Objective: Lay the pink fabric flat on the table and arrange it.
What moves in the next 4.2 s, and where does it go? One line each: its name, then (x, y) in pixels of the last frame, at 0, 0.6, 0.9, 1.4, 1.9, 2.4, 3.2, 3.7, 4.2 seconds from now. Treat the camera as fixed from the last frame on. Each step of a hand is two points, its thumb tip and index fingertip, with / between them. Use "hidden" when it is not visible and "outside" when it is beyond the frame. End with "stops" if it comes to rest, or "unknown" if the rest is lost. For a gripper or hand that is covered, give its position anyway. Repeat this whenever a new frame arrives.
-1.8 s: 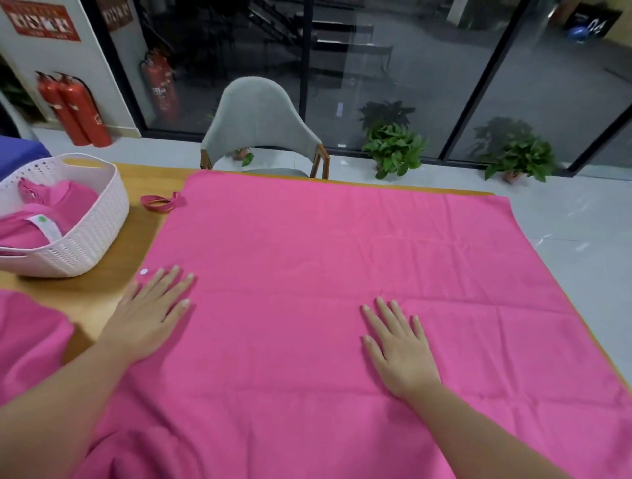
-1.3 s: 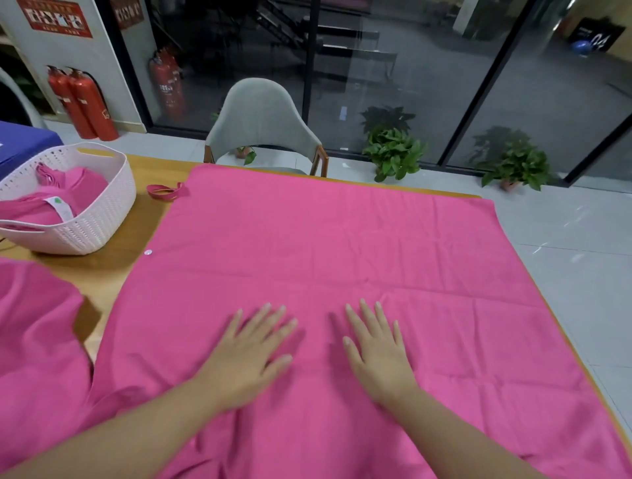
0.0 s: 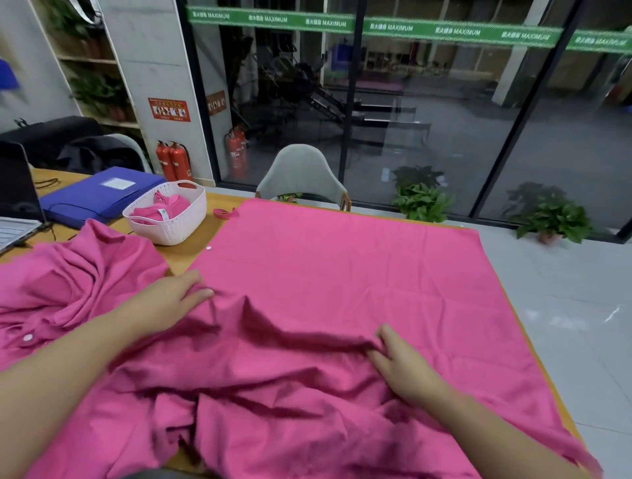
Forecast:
pink fabric sheet with loop strap: (341, 331) (330, 334) (320, 337) (310, 322) (344, 291) (333, 207) (316, 233) (298, 241) (277, 235)
left hand: (210, 292)/(195, 296) (232, 248)/(228, 257) (253, 230)/(249, 224) (236, 166)/(224, 165) (223, 163)/(205, 160) (210, 81)/(211, 94) (246, 210)/(241, 205) (243, 213)/(244, 208) (236, 217)/(241, 204)
right hand: (365, 349)/(377, 349) (409, 348)/(386, 344) (360, 325)/(362, 312) (383, 329)/(386, 316) (465, 194)/(490, 210) (490, 100)/(480, 98) (370, 214)/(371, 211) (263, 216)/(254, 199) (251, 193)/(251, 197)

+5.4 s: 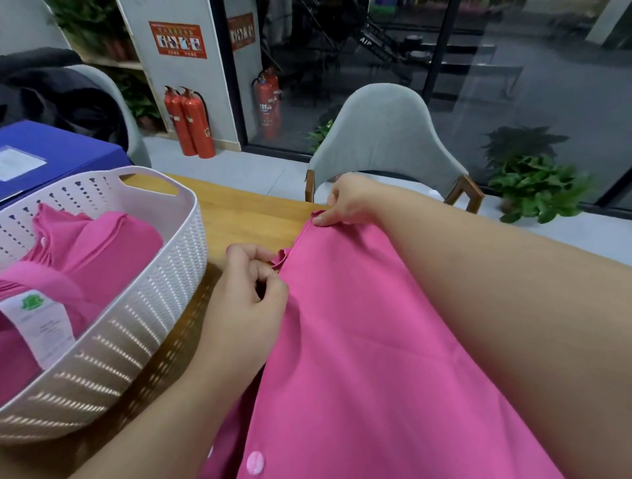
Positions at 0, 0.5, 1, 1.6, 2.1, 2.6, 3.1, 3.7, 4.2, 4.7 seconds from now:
pink fabric sheet with loop strap: (385, 375) (393, 370) (396, 376) (390, 395) (403, 404) (529, 478) outside hidden outside hidden
left hand: (279, 276)/(279, 257) (279, 276)/(279, 264) (303, 278)/(286, 256) (259, 348)/(231, 392) (233, 441)/(196, 460) (226, 436)/(185, 441) outside unknown
right hand: (314, 223)/(335, 217) (315, 201)/(324, 211) (328, 197)/(329, 203) (332, 204)/(330, 203) (330, 203)/(327, 201) (253, 435)/(226, 412) outside/(200, 442) outside outside outside

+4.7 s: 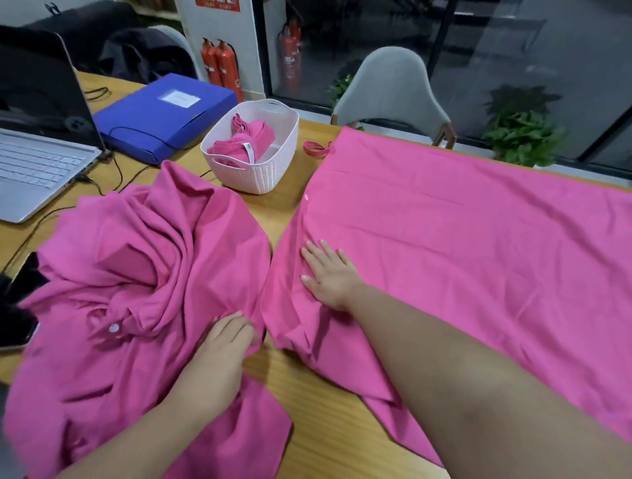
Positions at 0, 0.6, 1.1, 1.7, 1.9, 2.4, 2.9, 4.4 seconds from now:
pink fabric sheet with loop strap: (459, 272) (453, 272) (464, 274) (453, 283) (452, 287) (450, 291) (448, 290) (494, 312)
left hand: (226, 367)/(253, 343) (259, 368)/(256, 349) (319, 334)/(298, 337) (270, 313)/(277, 323) (248, 309)/(233, 345) (237, 339)/(240, 349) (225, 359)/(233, 355) (343, 357)/(337, 329)
right hand: (303, 273)/(304, 245) (302, 274)/(304, 245) (302, 274)/(303, 245) (305, 263)/(303, 247) (306, 256)/(300, 246) (303, 261)/(307, 232) (290, 269)/(287, 244) (363, 336)/(370, 305)

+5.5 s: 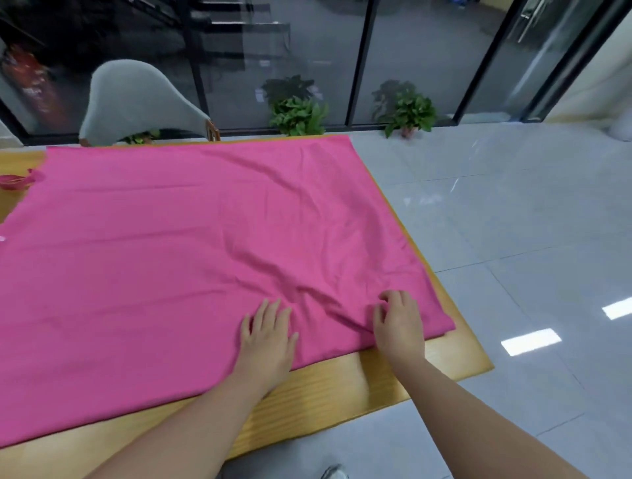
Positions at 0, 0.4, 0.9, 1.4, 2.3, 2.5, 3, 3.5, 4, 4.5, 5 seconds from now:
pink fabric sheet with loop strap: (202, 257) (235, 255) (245, 254) (237, 255) (233, 249) (234, 245) (238, 249) (241, 237) (250, 228) (245, 230) (241, 227)
left hand: (295, 335)/(286, 324) (301, 325)/(284, 313) (305, 322)/(286, 303) (315, 336)/(303, 305) (311, 320)/(315, 297) (312, 321)/(317, 295) (313, 287)/(316, 281) (306, 256)/(312, 249) (306, 258)/(312, 248) (309, 263)/(321, 244) (310, 268)/(323, 248)
right hand: (379, 307)/(381, 300) (431, 301)/(442, 317) (452, 295)/(454, 310) (441, 304)/(439, 289) (403, 259)/(414, 260) (416, 247)/(419, 251) (398, 226)/(408, 230) (370, 199)/(378, 213) (372, 188)/(374, 184) (366, 182)/(370, 176) (371, 178)/(371, 176)

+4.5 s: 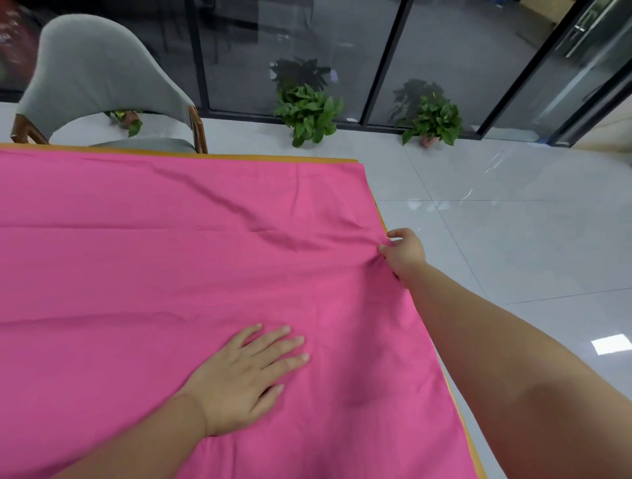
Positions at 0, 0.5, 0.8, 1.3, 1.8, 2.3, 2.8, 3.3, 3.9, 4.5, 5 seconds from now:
pink fabric sheet with loop strap: (193, 311) (190, 302) (204, 285) (218, 265) (217, 261) (218, 253) (233, 250) (231, 249) (233, 252) (240, 247) (246, 245)
left hand: (279, 387)/(303, 352) (281, 395)/(305, 358) (278, 337)/(295, 317) (249, 277)/(242, 262) (247, 275)/(243, 263) (248, 270)/(243, 260) (211, 225)/(196, 201) (209, 216)/(197, 209) (230, 166)/(224, 171) (226, 156)/(220, 156) (224, 153)/(218, 157)
right hand: (380, 245)/(388, 235) (389, 239)/(389, 234) (378, 213)/(383, 219) (345, 189)/(348, 202) (299, 220)/(305, 209) (357, 172)/(353, 182) (369, 174)/(369, 179) (329, 175)/(331, 167) (315, 180)/(325, 165) (321, 180)/(332, 171) (354, 169)/(362, 174)

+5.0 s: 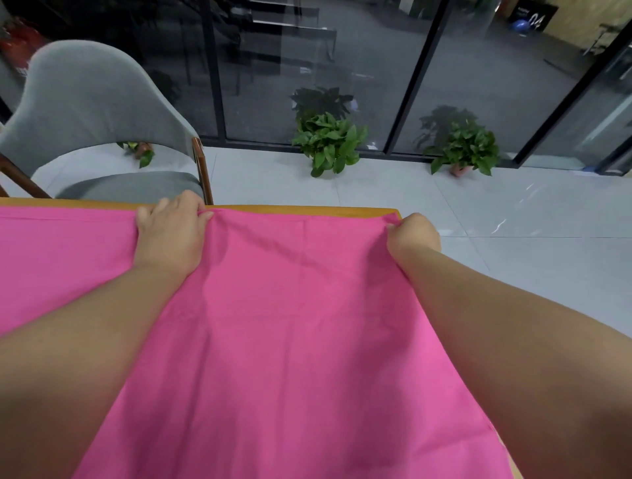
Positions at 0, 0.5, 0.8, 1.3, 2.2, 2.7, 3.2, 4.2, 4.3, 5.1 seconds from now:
pink fabric sheet with loop strap: (232, 341) (231, 351) (219, 372) outside outside outside outside outside outside outside
left hand: (206, 205)/(198, 211) (209, 202)/(201, 207) (238, 232)/(233, 216) outside outside outside outside outside outside outside
right hand: (394, 224)/(404, 229) (413, 226)/(411, 226) (401, 218)/(420, 217) outside/(432, 422) outside outside outside outside outside outside

